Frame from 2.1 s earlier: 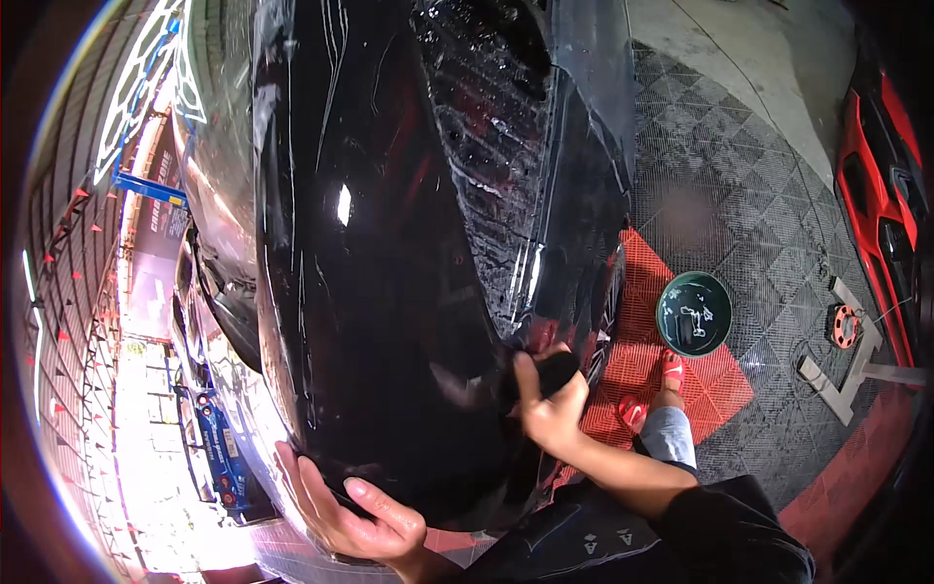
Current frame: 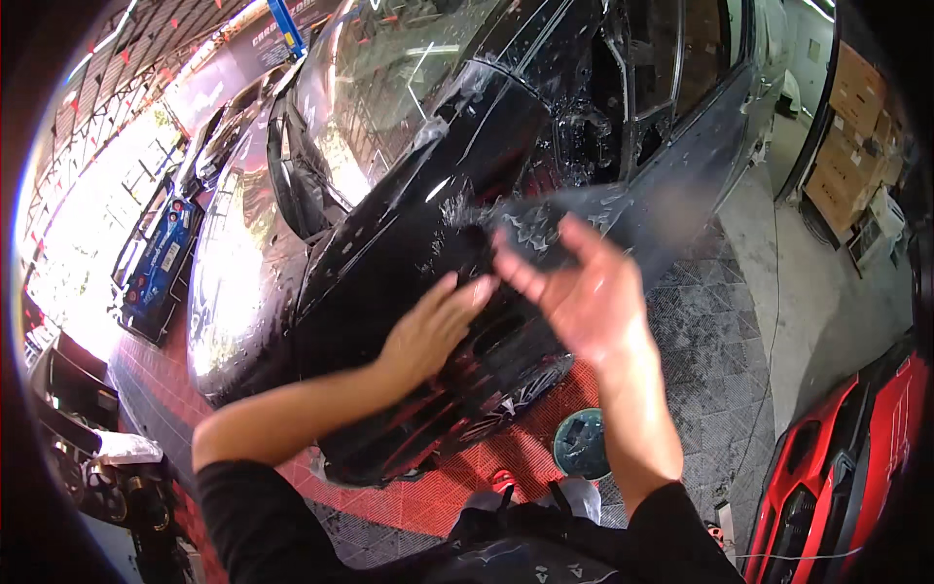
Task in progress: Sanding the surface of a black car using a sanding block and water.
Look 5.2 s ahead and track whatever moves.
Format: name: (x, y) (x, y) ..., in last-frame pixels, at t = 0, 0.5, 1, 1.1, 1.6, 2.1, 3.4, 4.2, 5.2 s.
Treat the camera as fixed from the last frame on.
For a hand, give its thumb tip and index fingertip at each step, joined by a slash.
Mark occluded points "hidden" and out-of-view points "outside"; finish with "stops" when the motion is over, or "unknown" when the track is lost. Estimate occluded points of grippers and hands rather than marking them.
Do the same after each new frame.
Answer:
dark gray sandpaper pad: (476, 251) (583, 358) (435, 299) (460, 235) (452, 277) (451, 275) (424, 285) (429, 151) (462, 380)
left hand: (463, 332)/(484, 291) (455, 302)/(481, 252) (354, 335)/(373, 302) (354, 335)/(375, 303) (355, 339)/(375, 304) (352, 340)/(366, 310) (336, 339)/(350, 307) (329, 342)/(341, 308) (447, 385)/(433, 340)
right hand: (569, 220)/(535, 212) (593, 350)/(581, 352) (416, 319)/(443, 256) (433, 260)/(474, 201) (432, 289)/(478, 235) (432, 289)/(474, 239) (397, 292)/(461, 247) (403, 194)/(492, 138) (444, 413)/(444, 392)

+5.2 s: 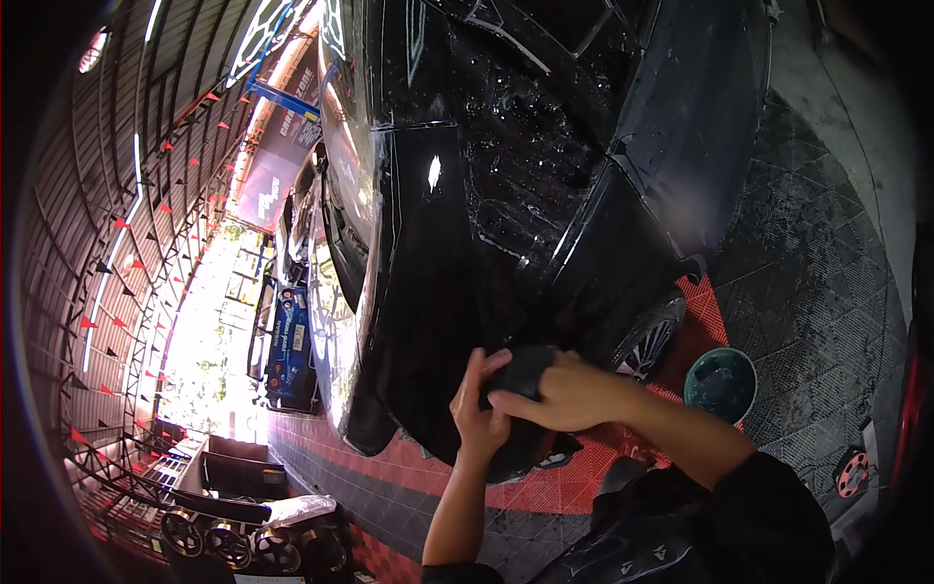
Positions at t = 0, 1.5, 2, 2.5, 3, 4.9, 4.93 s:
dark gray sandpaper pad: (518, 374) (474, 249) (474, 238) (474, 255) (473, 270) (461, 224) (459, 215)
left hand: (505, 381)/(479, 347) (479, 230)/(464, 239) (470, 222)/(465, 242) (472, 231)/(471, 251) (472, 235)/(469, 255) (462, 198)/(458, 217) (461, 196)/(458, 215)
right hand: (498, 408)/(515, 386) (565, 194)/(579, 202) (565, 199)/(578, 209) (566, 205)/(580, 213) (567, 205)/(580, 214) (565, 212)/(578, 217) (566, 212)/(578, 217)

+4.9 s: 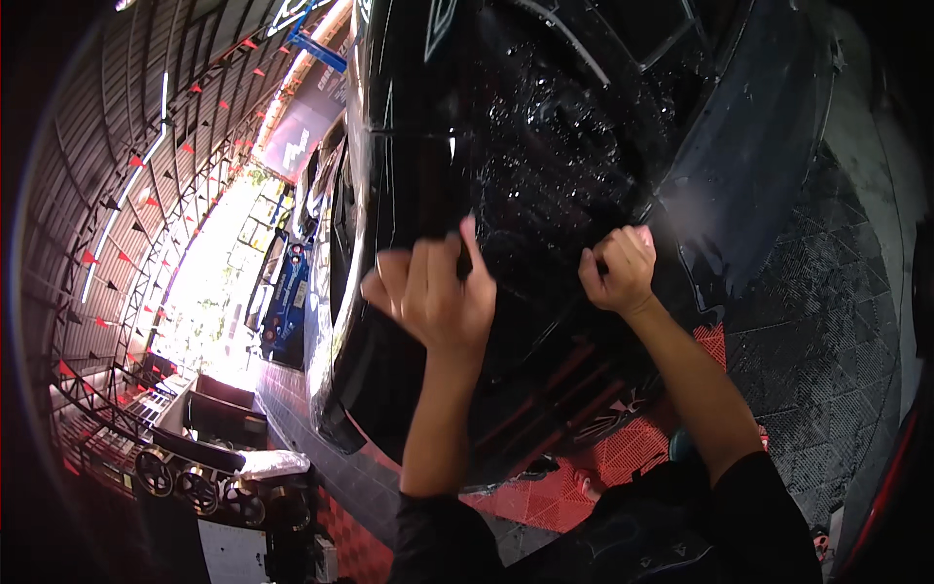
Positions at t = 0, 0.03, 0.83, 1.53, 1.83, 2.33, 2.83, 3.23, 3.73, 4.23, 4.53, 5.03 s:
dark gray sandpaper pad: (460, 255) (459, 244) (457, 245) (465, 163) (463, 155) (460, 256) (464, 214) (467, 218) (466, 316) (467, 320) (468, 313) (465, 209)
left hand: (466, 224)/(457, 247) (466, 222)/(458, 245) (464, 208)/(456, 237) (468, 152)/(454, 186) (465, 144)/(455, 176) (469, 213)/(456, 244) (470, 204)/(457, 231) (467, 211)/(453, 235) (472, 278)/(459, 299) (473, 290)/(460, 313) (475, 276)/(462, 305) (475, 203)/(456, 232)

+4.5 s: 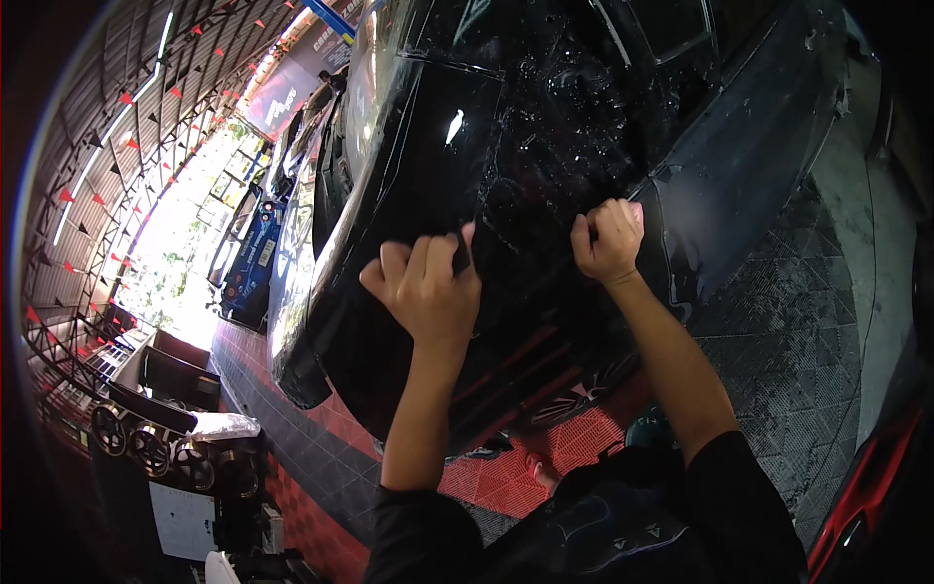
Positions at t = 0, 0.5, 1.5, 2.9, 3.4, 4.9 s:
dark gray sandpaper pad: (460, 254) (477, 146) (488, 109) (468, 247) (477, 185) hidden
left hand: (471, 217)/(455, 245) (488, 142)/(464, 168) (497, 91)/(479, 115) (473, 220)/(457, 241) (479, 175)/(462, 199) (476, 265)/(466, 275)
right hand: (580, 214)/(591, 225) (579, 214)/(591, 224) (580, 213)/(591, 223) (582, 213)/(593, 223) (579, 212)/(589, 221) (600, 199)/(608, 210)

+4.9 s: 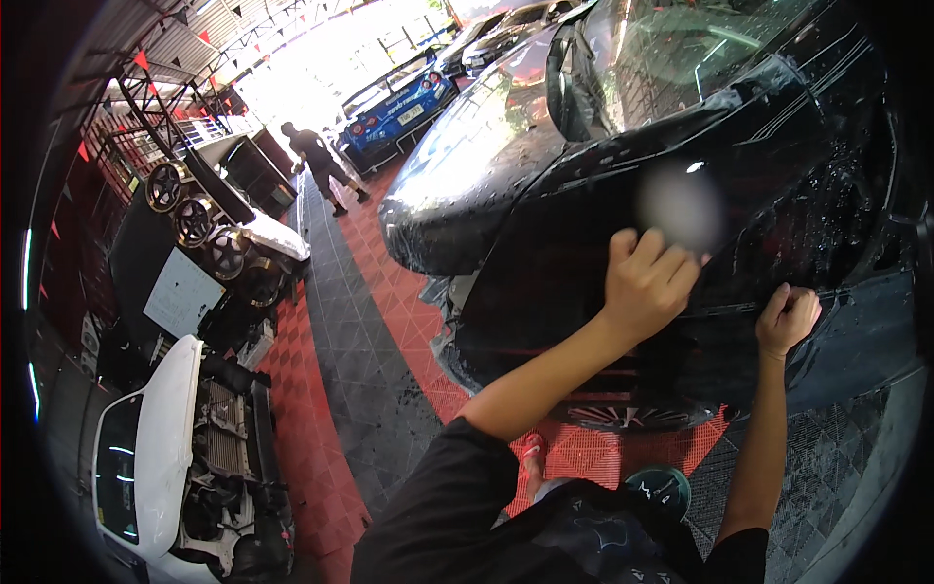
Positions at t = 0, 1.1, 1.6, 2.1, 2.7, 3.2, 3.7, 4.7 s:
dark gray sandpaper pad: hidden (651, 285) (626, 317) (615, 322) (595, 403) (620, 444) (607, 363) (590, 323)
left hand: (693, 263)/(683, 265) (655, 275)/(643, 281) (639, 299)/(627, 300) (619, 307)/(611, 307) (600, 385)/(607, 373) (643, 298)/(682, 235) (592, 140)/(590, 87) (498, 125)/(501, 104)
right hand: (786, 281)/(785, 293) (775, 279)/(777, 293) (778, 284)/(780, 298) (778, 281)/(780, 294) (568, 411)/(575, 396) (623, 452)/(627, 438) (619, 371)/(618, 372) (583, 332)/(605, 320)

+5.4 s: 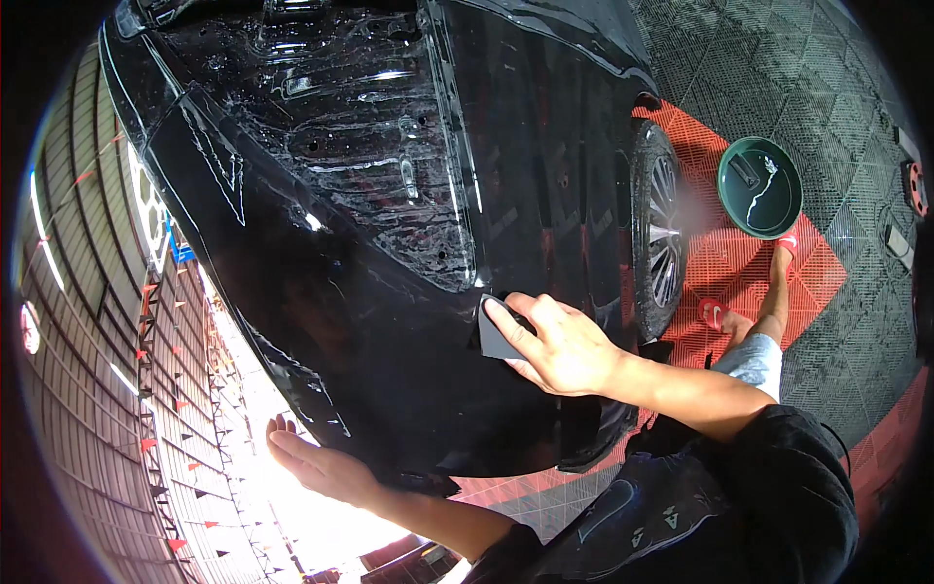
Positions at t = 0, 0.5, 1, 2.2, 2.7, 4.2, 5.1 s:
dark gray sandpaper pad: (501, 330) (476, 338) (477, 344) (423, 328) (456, 339) (456, 332) (494, 336)
right hand: (515, 365)/(490, 303) (501, 376)/(462, 306) (497, 383)/(462, 317) (445, 373)/(421, 289) (464, 373)/(431, 296) (475, 367)/(446, 298) (516, 351)/(481, 313)

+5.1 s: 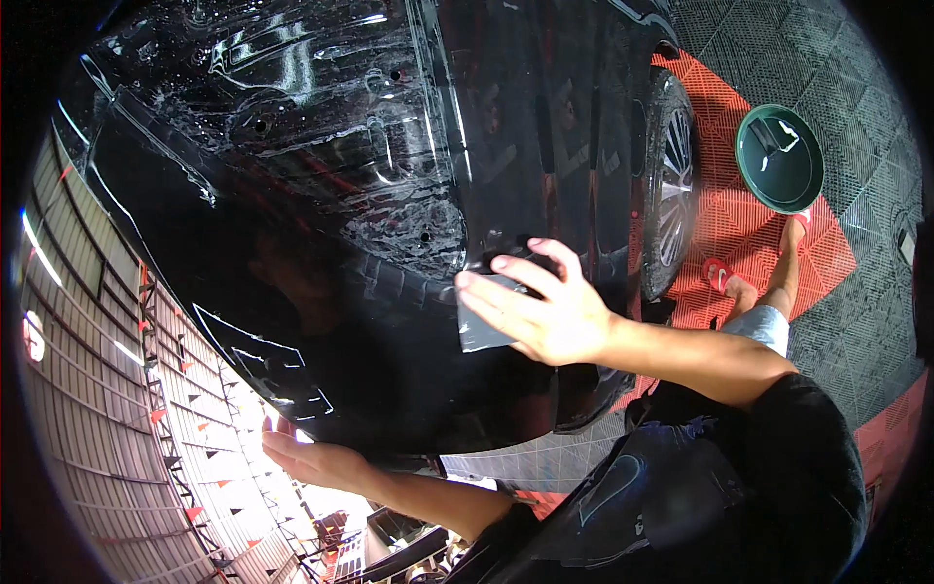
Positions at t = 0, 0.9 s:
dark gray sandpaper pad: (486, 314) (548, 284)
right hand: (510, 328)/(470, 291) (562, 302)/(528, 259)

